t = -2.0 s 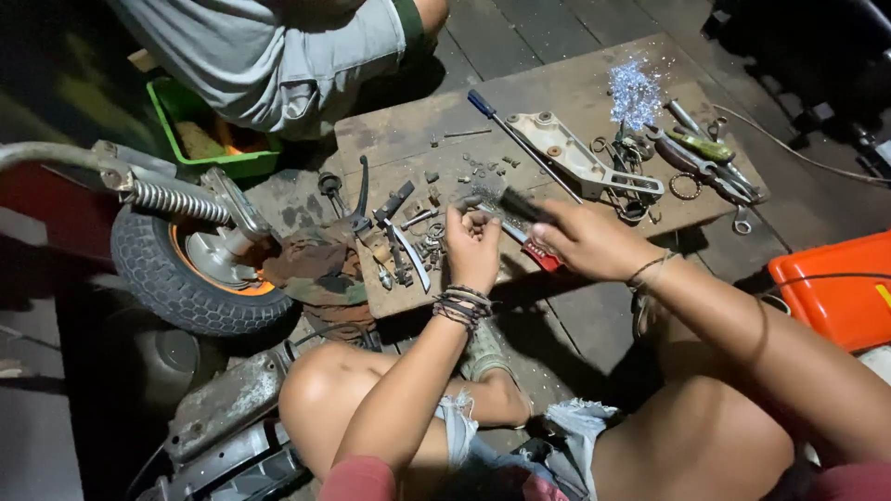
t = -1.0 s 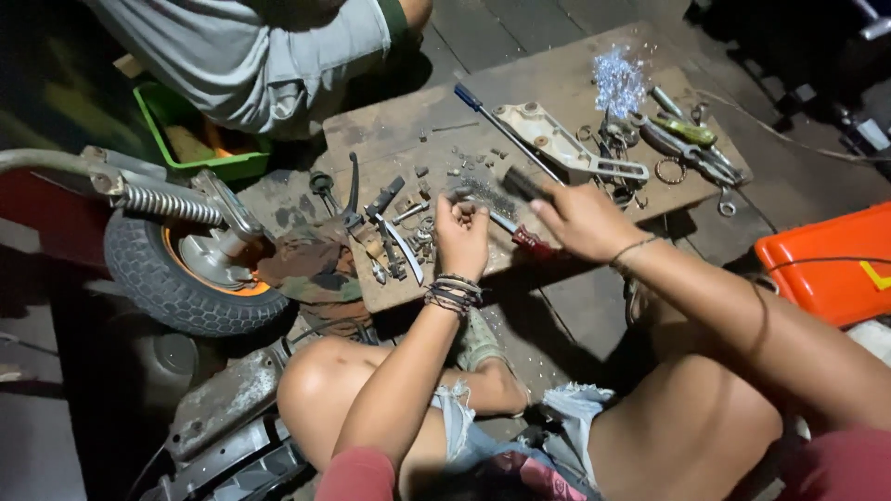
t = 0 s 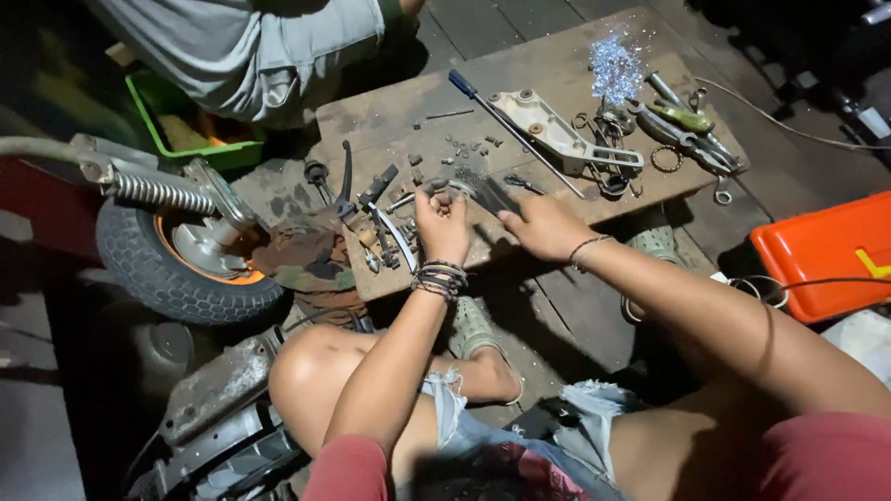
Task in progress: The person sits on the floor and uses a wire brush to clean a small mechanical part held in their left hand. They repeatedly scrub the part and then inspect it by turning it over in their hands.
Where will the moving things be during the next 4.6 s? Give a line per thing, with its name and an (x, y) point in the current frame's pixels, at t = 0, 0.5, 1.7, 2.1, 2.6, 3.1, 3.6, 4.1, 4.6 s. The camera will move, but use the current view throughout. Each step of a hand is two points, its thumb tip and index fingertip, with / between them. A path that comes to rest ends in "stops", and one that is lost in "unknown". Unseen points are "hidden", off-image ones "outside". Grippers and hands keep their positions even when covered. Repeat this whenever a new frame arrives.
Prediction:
folded dark sandpaper: (494, 198) (530, 192) (542, 201) (523, 211) (543, 211) (520, 211) (519, 204) (532, 198) (533, 198)
small metal part: (439, 188) (458, 192) (487, 209) (485, 209) (483, 208) (484, 206) (472, 187) stops
left hand: (458, 199)/(443, 184) (478, 201)/(461, 185) (501, 212)/(497, 201) (497, 214)/(495, 204) (496, 210)/(494, 200) (498, 213)/(497, 205) (490, 203)/(478, 186) stops
right hand: (502, 217)/(519, 229) (532, 212)/(542, 226) (543, 223)/(554, 211) (526, 233)/(531, 217) (549, 228)/(553, 215) (532, 229)/(531, 210) (525, 229)/(523, 199) (536, 222)/(539, 200) (535, 222)/(538, 200)

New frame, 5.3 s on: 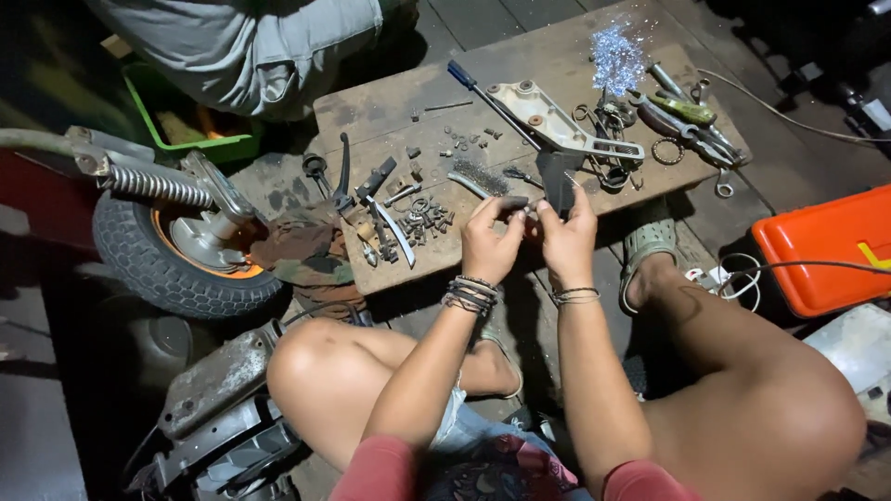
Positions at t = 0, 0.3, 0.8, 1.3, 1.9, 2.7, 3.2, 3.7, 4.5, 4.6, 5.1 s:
folded dark sandpaper: (558, 178) (557, 180) (553, 178) (523, 190) (504, 200) (524, 196) (517, 200) (505, 203) (537, 193) (533, 190) (509, 198)
small metal part: (514, 203) (519, 207) (495, 192) (483, 196) (483, 204) (490, 206) (483, 202) (482, 206) (483, 189) (482, 188) (476, 201)
left hand: (522, 214)/(527, 205) (531, 221)/(530, 207) (492, 195)/(500, 192) (478, 192)/(484, 192) (478, 204)/(484, 206) (485, 205)/(488, 204) (480, 202)/(482, 205) (486, 206)/(487, 209) (471, 188)/(473, 186) (472, 188)/(473, 186) (479, 201)/(477, 203)
right hand: (541, 204)/(552, 190) (541, 204)/(554, 187) (550, 196)/(550, 185) (531, 214)/(534, 186) (513, 226)/(523, 204) (528, 223)/(532, 192) (523, 225)/(528, 189) (508, 228)/(521, 203) (538, 216)/(545, 186) (538, 214)/(543, 185) (511, 222)/(521, 194)

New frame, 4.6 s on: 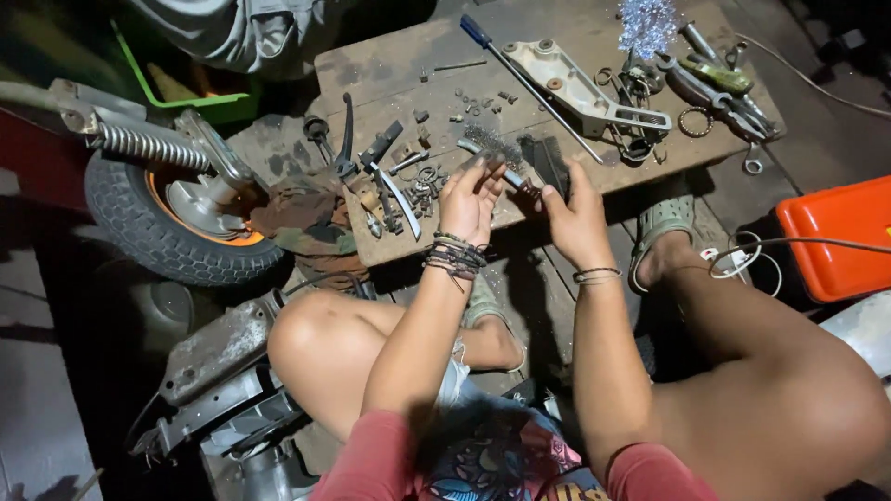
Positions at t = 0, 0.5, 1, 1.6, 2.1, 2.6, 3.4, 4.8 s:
folded dark sandpaper: (546, 164) (520, 172) (518, 171) (516, 175) (523, 168) (515, 170) (516, 171) (534, 175)
small metal part: (491, 161) (484, 175) (486, 179) (484, 177) (480, 166) (481, 168) (486, 178) (477, 176)
left hand: (481, 160)/(482, 158) (488, 175)/(485, 177) (495, 177)/(493, 178) (489, 175)/(489, 173) (486, 165)/(485, 166) (490, 167)/(488, 166) (494, 175)/(491, 175) (484, 176)/(483, 174)
right hand: (550, 190)/(557, 159) (521, 198)/(533, 168) (525, 195)/(538, 173) (522, 201)/(524, 176) (530, 192)/(533, 161) (515, 197)/(530, 173) (523, 197)/(525, 182) (531, 198)/(541, 172)

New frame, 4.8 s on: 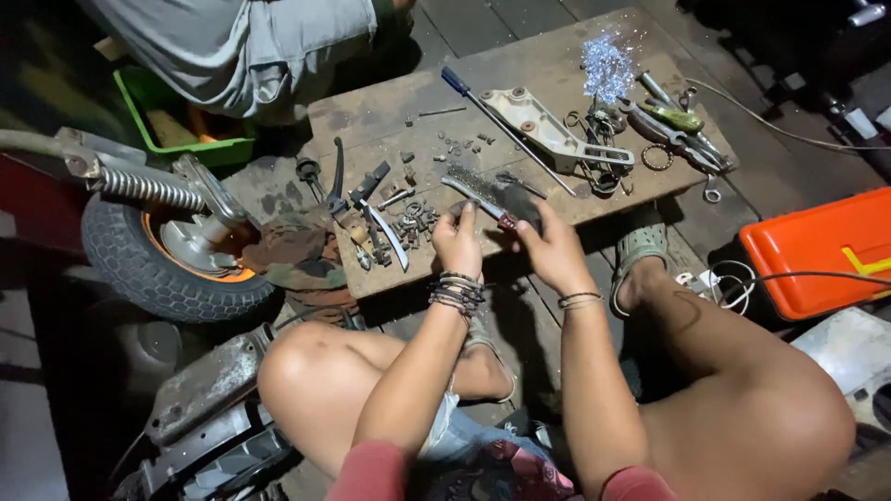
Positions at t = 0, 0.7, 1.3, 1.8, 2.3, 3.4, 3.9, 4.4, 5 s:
folded dark sandpaper: (518, 206) (521, 199) (500, 205) (499, 202) (523, 192) (495, 202) (498, 205) (526, 192) (500, 201)
left hand: (470, 208)/(469, 205) (480, 209)/(482, 209) (476, 210)/(479, 208) (477, 208)/(480, 207) (487, 206)/(487, 203) (474, 206)/(476, 202) stops
right hand: (516, 227)/(524, 203) (525, 221)/(530, 201) (505, 229)/(504, 214) (502, 224)/(515, 203) (526, 216)/(535, 198) (500, 226)/(499, 211) (501, 222)/(509, 208) (529, 215)/(534, 200) (503, 226)/(503, 208)

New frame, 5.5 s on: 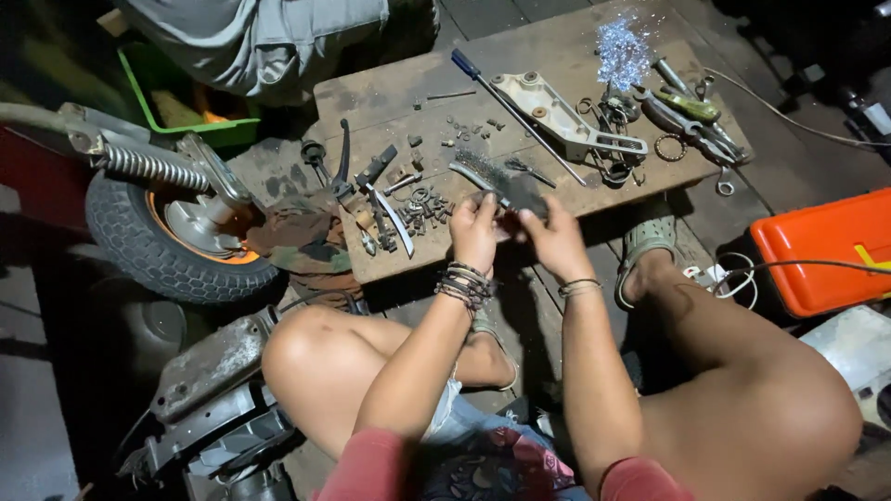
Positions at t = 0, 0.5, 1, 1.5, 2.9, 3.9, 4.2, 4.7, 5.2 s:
folded dark sandpaper: (523, 195) (531, 196) (542, 193) (544, 188) (540, 189) (522, 191) (541, 185) (531, 192) (537, 191)
right hand: (524, 213)/(525, 204) (528, 213)/(543, 197) (543, 213)/(554, 199) (548, 211)/(555, 193) (549, 213)/(551, 192) (528, 217)/(529, 194) (546, 214)/(549, 192) (536, 214)/(532, 200) (541, 208)/(539, 196)

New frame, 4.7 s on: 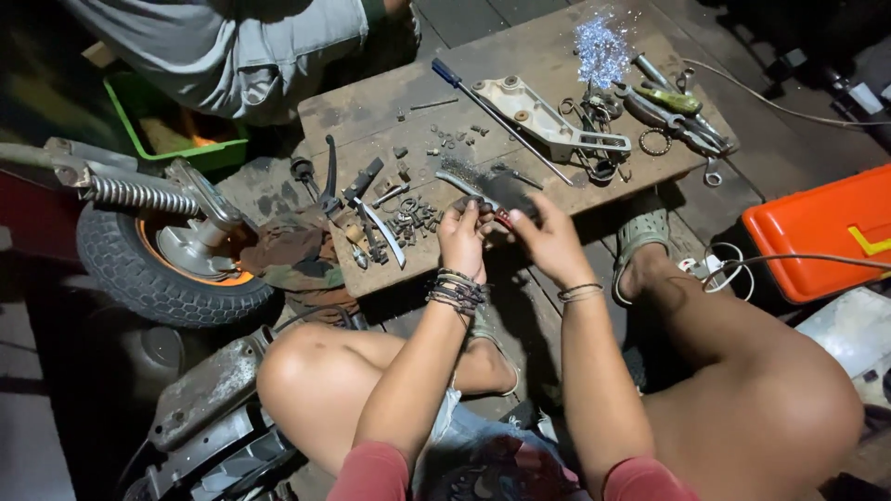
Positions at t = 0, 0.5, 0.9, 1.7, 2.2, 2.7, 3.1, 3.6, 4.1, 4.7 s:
left hand: (472, 203)/(474, 201) (479, 201)/(477, 200) (484, 205)/(474, 194) (482, 200)/(476, 194) (485, 199)/(480, 196) (482, 199)/(477, 199) (477, 197)/(478, 197) (481, 197)/(478, 195) (478, 198)/(475, 195) (494, 206)/(493, 207)
right hand: (516, 217)/(512, 202) (521, 210)/(519, 198) (518, 216)/(516, 203) (512, 220)/(513, 204) (518, 217)/(523, 196) (513, 219)/(517, 200) (538, 200)/(528, 190) (503, 213)/(511, 190) (504, 213)/(503, 201) (511, 210)/(506, 196)

